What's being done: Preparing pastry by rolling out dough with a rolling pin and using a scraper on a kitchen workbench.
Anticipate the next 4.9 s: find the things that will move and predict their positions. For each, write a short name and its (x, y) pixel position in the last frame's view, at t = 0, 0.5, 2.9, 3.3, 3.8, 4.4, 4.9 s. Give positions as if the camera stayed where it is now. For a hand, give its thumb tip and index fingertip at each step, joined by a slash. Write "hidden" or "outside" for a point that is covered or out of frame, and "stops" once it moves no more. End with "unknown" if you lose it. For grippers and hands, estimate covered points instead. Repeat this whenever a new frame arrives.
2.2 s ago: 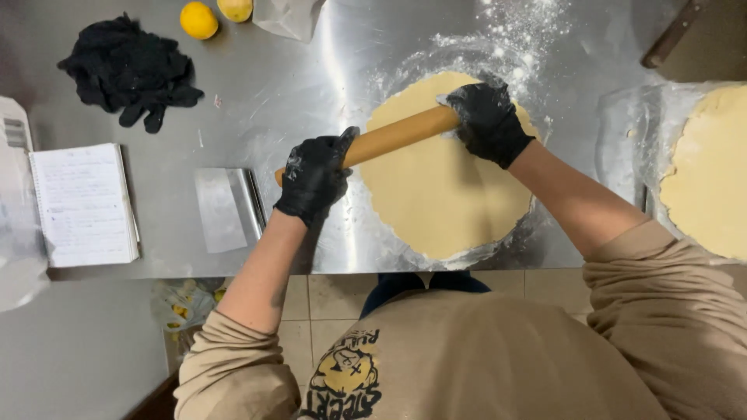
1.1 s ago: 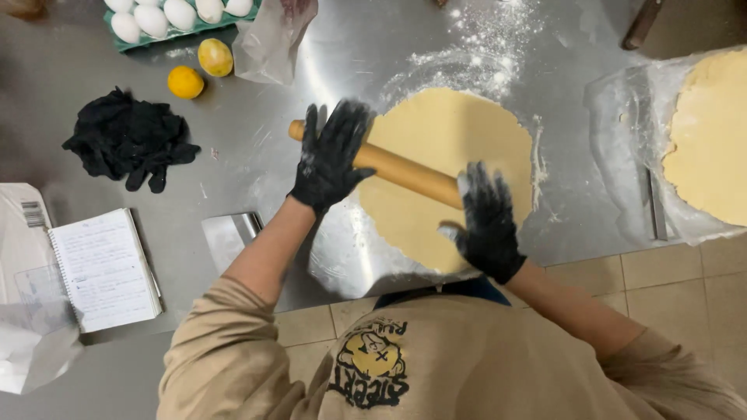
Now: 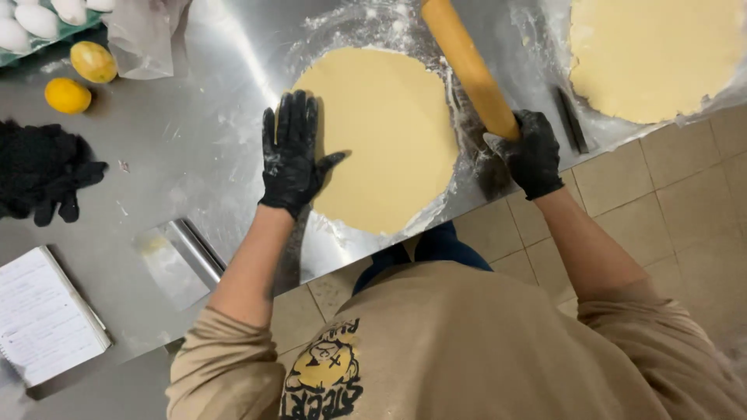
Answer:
wooden rolling pin: (473, 72) (472, 58) hidden (443, 56) stops
clear plastic sheet: hidden hidden outside (327, 258) (539, 233) (597, 129) (605, 67)
left hand: (338, 148)/(303, 93) (368, 115)/(329, 58) outside (405, 342)/(395, 335) (665, 205)/(640, 183) (709, 14)/(693, 7) outside
right hand: (483, 138)/(496, 116) (489, 123)/(526, 83) unknown

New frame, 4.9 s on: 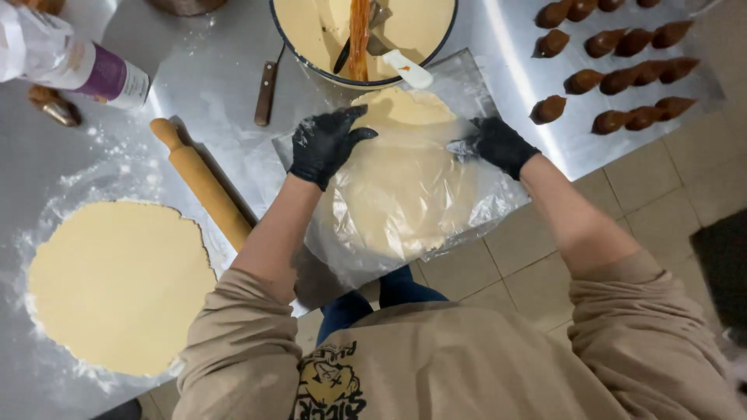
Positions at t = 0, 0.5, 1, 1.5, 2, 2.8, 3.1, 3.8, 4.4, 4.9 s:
round sheet of rolled dough: (120, 286) (120, 286) (120, 286) (120, 286) (141, 273) (128, 284) (99, 288) (378, 197) (399, 178) (398, 180)
clear plastic sheet: (409, 192) (410, 183) (406, 180) (411, 172) (411, 172) (411, 172) (411, 172) hidden hidden hidden
left hand: (373, 135)/(364, 113) (421, 224)/(412, 172) (387, 198)/(351, 156) (210, 257)/(152, 244) (47, 319)/(50, 309) (45, 334)/(65, 305) outside/(25, 306) (300, 196)/(316, 175) (326, 197)/(313, 182) (373, 207)/(336, 159)
right hand: (473, 148)/(469, 134) (477, 129)/(482, 123) (412, 163)/(403, 124) (390, 157)/(397, 111) (152, 214)/(171, 197) (137, 244)/(145, 240) (94, 270)/(104, 256) (436, 187)/(428, 167) (472, 162)/(476, 138) (429, 154)/(440, 118)

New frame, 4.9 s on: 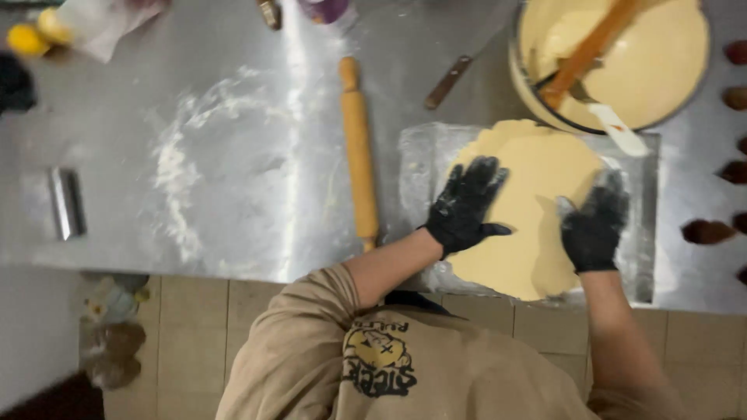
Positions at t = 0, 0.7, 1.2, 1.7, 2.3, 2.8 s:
metal dough scraper: (53, 205) (49, 194) (75, 214) (82, 214) (189, 159) (526, 222)
left hand: (510, 228)/(503, 168) (54, 204)/(23, 185) (52, 257)/(23, 213) (92, 249)/(63, 215) (112, 184)/(110, 195) (442, 247)/(457, 225)
right hand: (569, 205)/(603, 178) (446, 194)/(448, 183) (335, 207)/(340, 194) (287, 223)/(288, 207) (324, 237)/(321, 222) (546, 231)/(545, 219)

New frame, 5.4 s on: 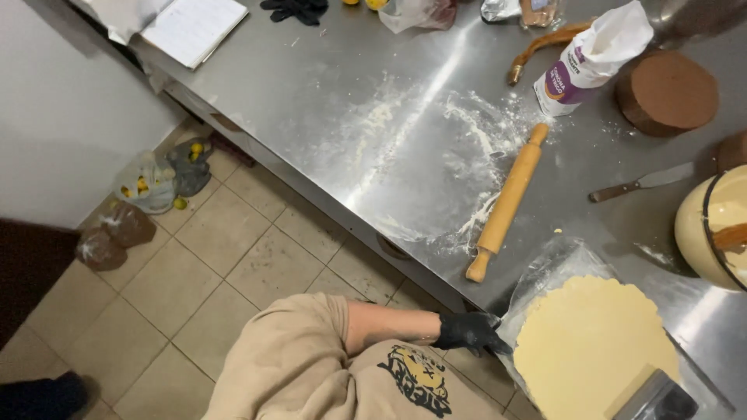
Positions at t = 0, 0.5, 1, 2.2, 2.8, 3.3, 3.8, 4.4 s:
round sheet of rolled dough: (598, 356) (539, 283) (315, 172) (287, 80) (283, 68) stops
flat metal tray lined with plastic: (607, 356) (558, 285) (337, 178) (296, 86) (288, 77) stops
metal dough scraper: hidden hidden (402, 180) (339, 96) (333, 98) stops
left hand: (506, 347)/(506, 340) (423, 297)/(418, 266) (225, 219)/(230, 201) (97, 50)/(119, 50) outside outside outside outside

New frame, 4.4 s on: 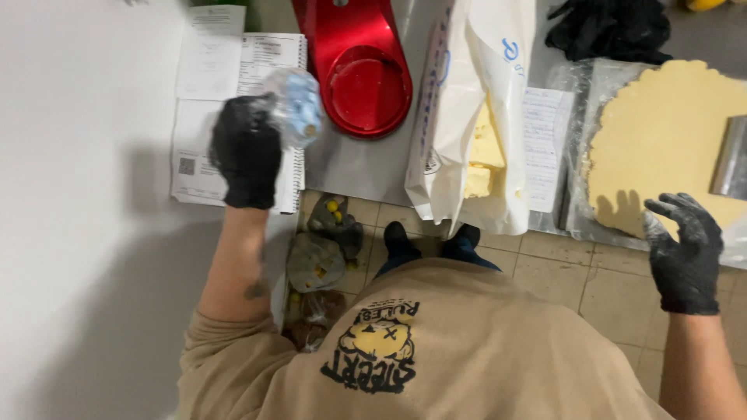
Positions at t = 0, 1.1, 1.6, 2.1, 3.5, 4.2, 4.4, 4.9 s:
round sheet of rolled dough: (671, 149) (671, 149) (687, 157) (704, 238) (674, 349) (674, 349) hidden hidden
flat metal tray lined with plastic: (671, 156) (671, 156) (698, 166) (715, 251) (683, 412) (683, 412) hidden hidden
metal dough scraper: (732, 157) (732, 157) outside outside outside hidden hidden hidden
left hand: (260, 123)/(260, 107) (519, 269)/(528, 248) (569, 220)/(550, 207) (580, 275)/(561, 249) outside outside outside outside
right hand: (648, 221)/(652, 215) outside outside unknown

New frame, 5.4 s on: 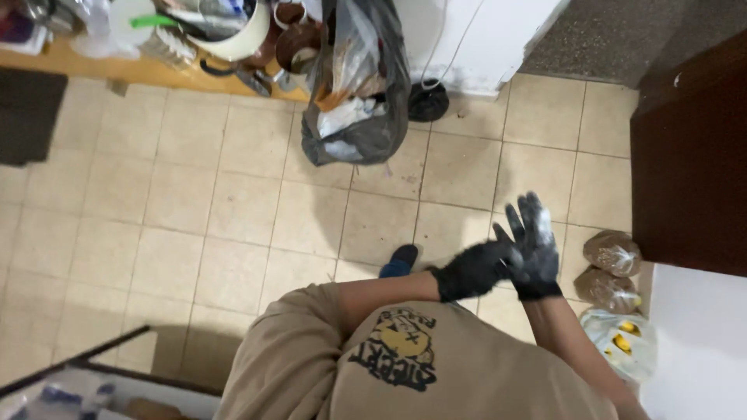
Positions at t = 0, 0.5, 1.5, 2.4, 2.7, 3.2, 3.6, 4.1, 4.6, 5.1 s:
left hand: (516, 271)/(518, 267) (456, 279)/(462, 275) outside/(35, 314) outside outside outside outside outside outside outside
right hand: (549, 217)/(531, 195) (432, 223)/(410, 215) (120, 213)/(128, 223) outside outside outside outside outside outside outside

